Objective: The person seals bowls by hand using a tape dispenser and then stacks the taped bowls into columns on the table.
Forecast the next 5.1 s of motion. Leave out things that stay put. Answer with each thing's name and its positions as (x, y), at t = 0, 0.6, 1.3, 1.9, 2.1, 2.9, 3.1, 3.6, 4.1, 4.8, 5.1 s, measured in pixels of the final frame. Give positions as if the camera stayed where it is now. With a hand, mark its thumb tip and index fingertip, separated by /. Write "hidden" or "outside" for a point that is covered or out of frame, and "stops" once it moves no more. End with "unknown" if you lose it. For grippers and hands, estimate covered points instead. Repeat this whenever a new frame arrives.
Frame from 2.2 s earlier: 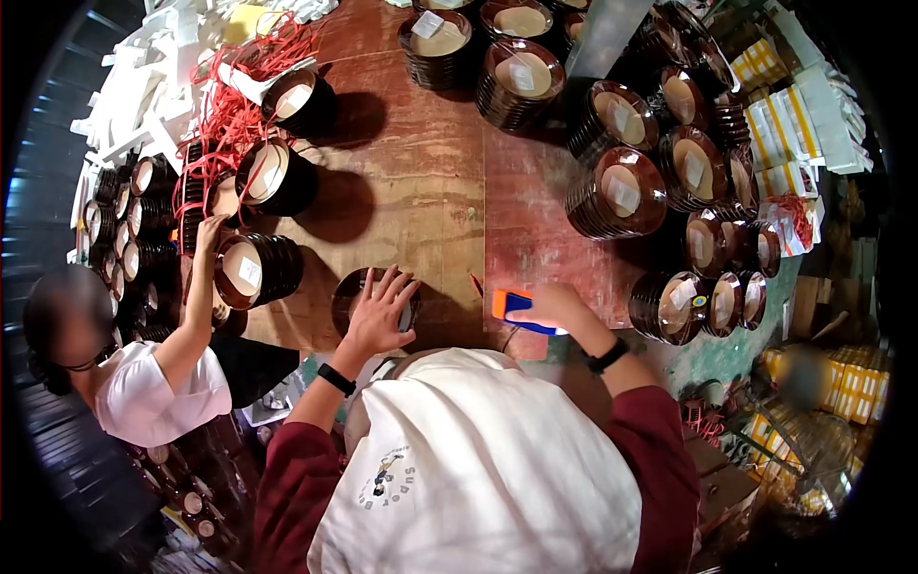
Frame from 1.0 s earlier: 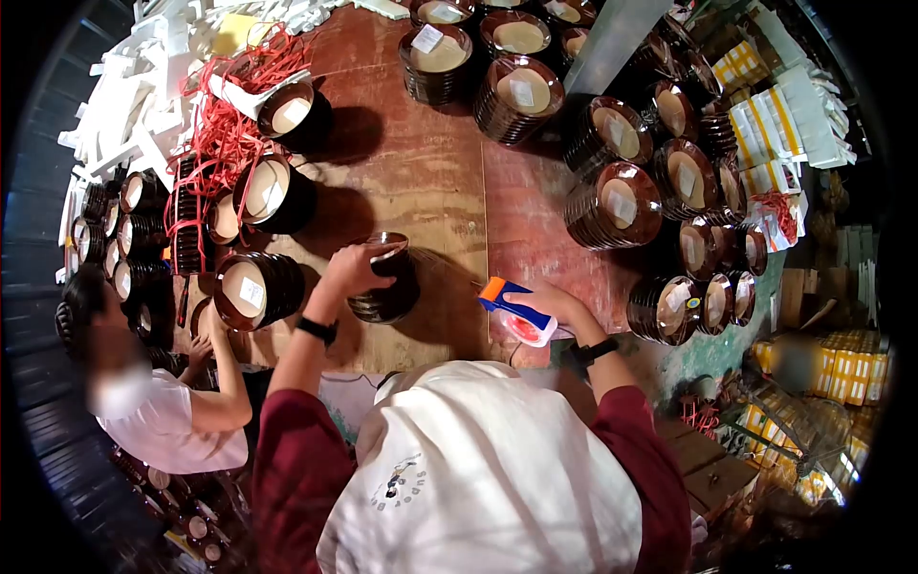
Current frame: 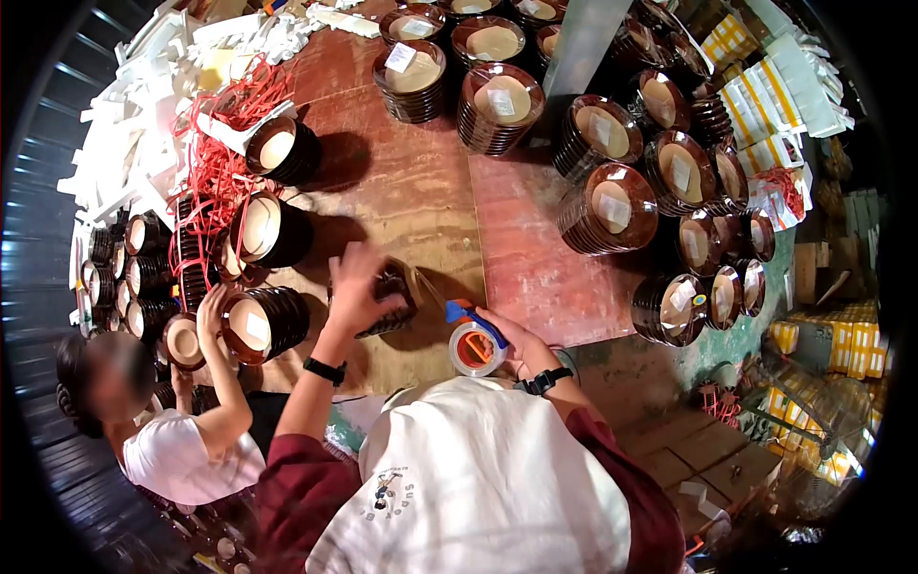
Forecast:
orange and blue tape dispenser: (475, 339) (465, 343) (454, 361) (414, 387) (436, 378) (520, 348) (518, 333) (439, 352) (446, 350) stops
stack of brown bowls: (379, 297) (378, 294) (382, 292) (382, 294) (382, 294) (386, 295) (383, 294) (368, 293) (374, 293) (433, 309) (538, 322)
left hand: (401, 304)/(387, 249) (390, 268)/(369, 252) (367, 258)/(361, 260) (364, 260)/(348, 257) (422, 296)/(413, 273) (408, 318)/(423, 287) (401, 326)/(401, 284) (391, 329)/(391, 287) (347, 278)/(342, 261) (388, 269)/(414, 287) (505, 277)/(518, 289)
right hand: (481, 308)/(470, 323) (467, 312)/(457, 334) (455, 337)/(449, 357) (399, 376)/(413, 390) (418, 363)/(431, 378) (518, 357)/(531, 348) (506, 352)/(529, 333) (448, 366)/(448, 360) (415, 321)/(425, 279) (451, 296)/(459, 291) (560, 321)/(567, 333)

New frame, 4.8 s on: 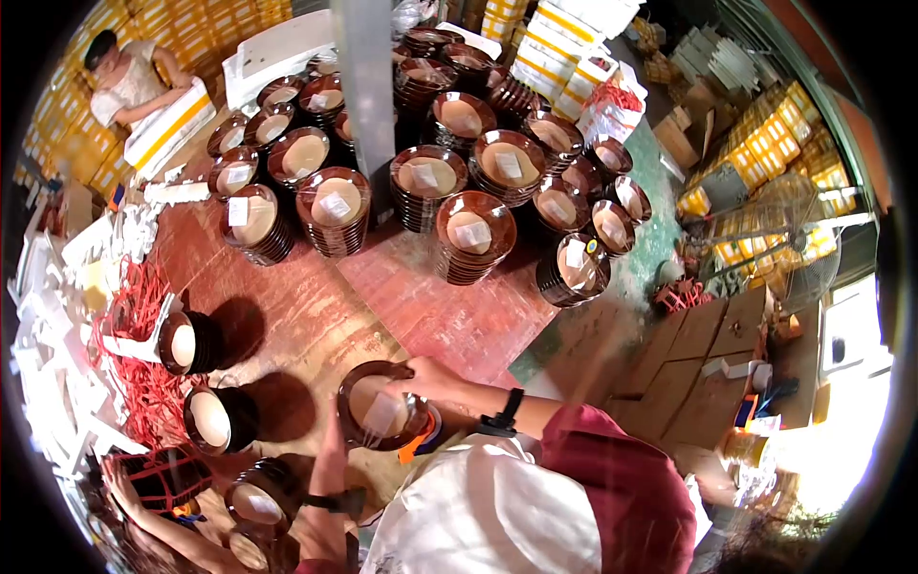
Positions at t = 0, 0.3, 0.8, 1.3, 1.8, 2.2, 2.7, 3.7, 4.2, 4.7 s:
stack of brown bowls: (383, 406) (468, 362) (491, 345) (462, 346) stops
tall stack of brown bowls: (473, 235) (473, 235) (473, 235) (473, 235) (473, 235) (473, 235) (473, 235) (515, 246) stops
left hand: (329, 397)/(359, 398) (419, 347)/(438, 347) (437, 337)/(447, 332) (413, 337)/(425, 338) (407, 339)/(420, 339) (402, 352)/(413, 342) (415, 239)/(408, 250) (476, 225)/(482, 235) (480, 222)/(487, 238) (479, 231)/(478, 237)
right hand: (388, 388)/(392, 380) (484, 349)/(498, 353) (514, 334)/(525, 338) (494, 333)/(503, 332) (502, 334)/(504, 327) (501, 333)/(496, 330) (512, 247)/(513, 249) (542, 263)/(542, 253) (537, 271)/(545, 270) (538, 274)/(539, 271)

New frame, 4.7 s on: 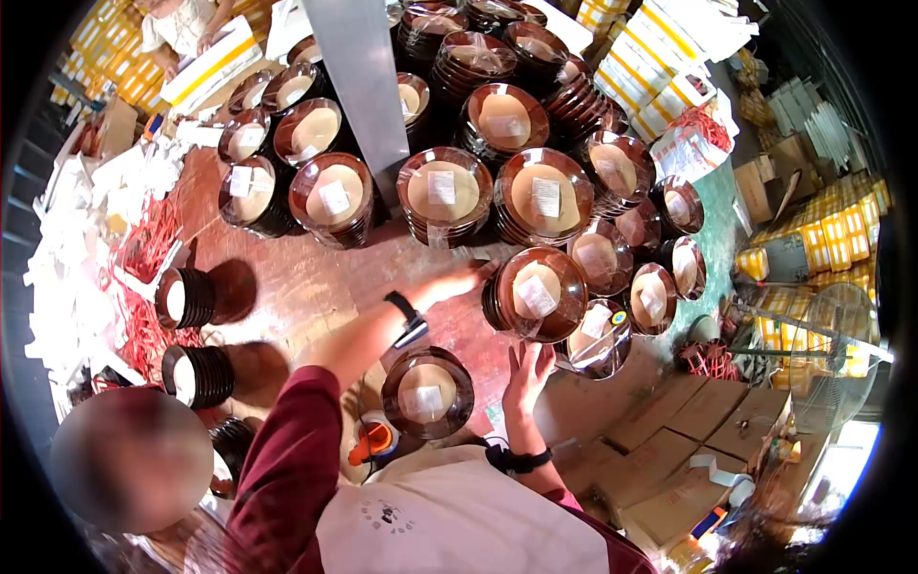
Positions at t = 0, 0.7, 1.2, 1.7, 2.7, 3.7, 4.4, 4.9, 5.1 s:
stack of brown bowls: (427, 393) (428, 394) (395, 299) (394, 284) (393, 285) (423, 360) (526, 389) (534, 386) (534, 386)
left hand: (492, 264)/(493, 265) (393, 353)/(409, 355) (358, 269)/(380, 266) (354, 265)/(375, 262) (357, 272)/(377, 266) (335, 358)/(341, 351) (492, 369)/(498, 390) (497, 364)/(490, 353) (498, 361)/(498, 351)
right hand: (536, 345)/(543, 336) (458, 391)/(458, 372) (422, 289)/(436, 273) (424, 275)/(436, 268) (422, 273)/(440, 272) (470, 354)/(458, 343) (570, 384)/(552, 365) (578, 386)/(556, 367) (578, 386)/(556, 365)

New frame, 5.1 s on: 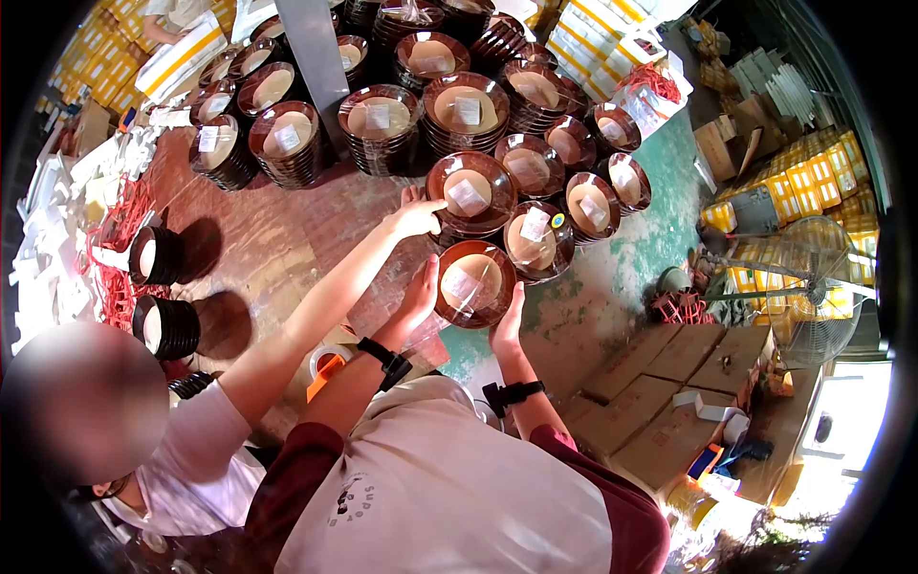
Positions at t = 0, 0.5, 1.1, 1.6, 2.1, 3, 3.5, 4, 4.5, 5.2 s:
stack of brown bowls: (475, 284) (473, 282) (475, 283) (455, 274) (463, 204) stops
left hand: (434, 256)/(438, 257) (433, 256)/(439, 261) (428, 258)/(433, 261) (414, 249)/(426, 249) (426, 171)/(435, 180) (429, 178)/(430, 186) (431, 200)/(417, 197) (306, 326)/(320, 323) (272, 409)/(283, 406) (301, 418)/(311, 420)
right hand: (522, 285)/(500, 271) (522, 286)/(499, 273) (523, 285)/(498, 276) (486, 283)/(474, 276) (473, 217)/(477, 223) (515, 281)/(530, 263) (510, 291)/(536, 261) (489, 326)/(485, 324) (356, 364)/(357, 361) (333, 355)/(335, 354)

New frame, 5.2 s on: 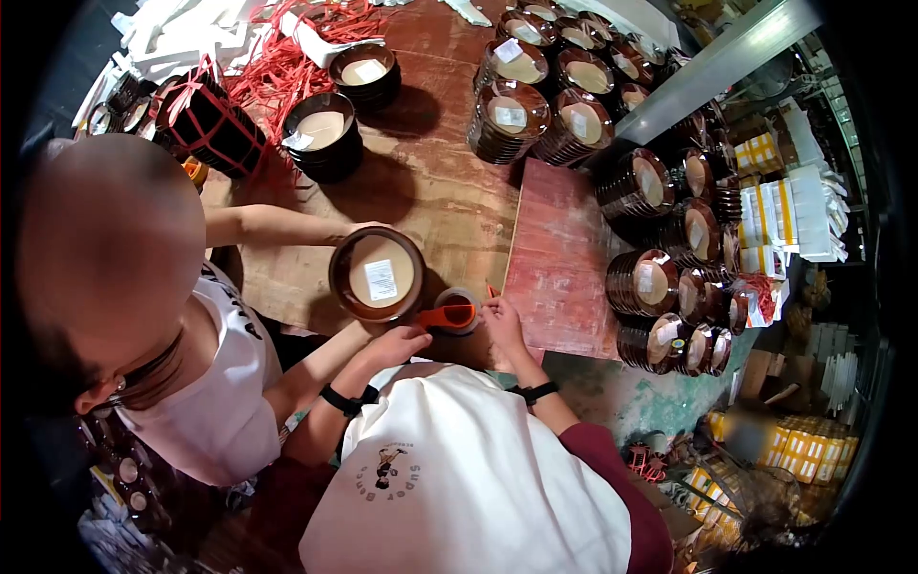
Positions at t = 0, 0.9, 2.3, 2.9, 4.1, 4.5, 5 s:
orange and blue tape dispenser: (448, 313) (448, 313) (418, 320) (396, 296) (350, 252) (347, 253) (360, 254)
stack of brown bowls: (377, 274) (390, 275) (399, 276) stops
left hand: (429, 338)/(428, 344) (344, 247)/(365, 250) (321, 281)/(340, 287) (332, 271)/(330, 275) (360, 272)/(361, 282) (375, 268)/(373, 281) (357, 262)/(377, 259)
right hand: (484, 307)/(483, 307) (435, 250)/(428, 253) (413, 332)/(408, 304) (381, 302)/(383, 289) (288, 247)/(332, 251) (286, 251)/(332, 257) (308, 248)/(351, 256)

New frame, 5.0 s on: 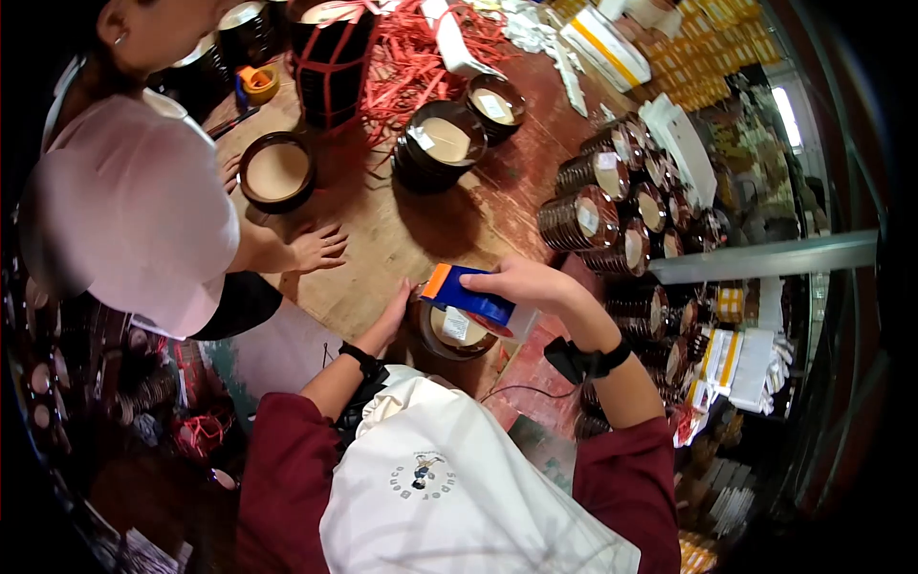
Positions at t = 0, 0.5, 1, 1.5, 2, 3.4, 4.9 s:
orange and blue tape dispenser: (472, 297) (487, 308) (494, 314) (563, 351) (552, 372) (485, 337) (573, 418)
stack of brown bowls: (455, 321) (455, 321) (454, 319) (453, 313) (496, 325) (512, 324) (531, 337)
left hand: (410, 282)/(423, 284) (400, 286)/(410, 284) (439, 316)/(435, 277) (433, 317)/(432, 283) (473, 330)/(487, 296) (509, 352)/(533, 324) (567, 365)/(560, 346)
right hand: (465, 283)/(490, 306) (486, 295)/(499, 316) (497, 302)/(505, 320) (570, 348)/(566, 352) (556, 379)/(554, 375) (484, 337)/(492, 338) (582, 415)/(572, 424)

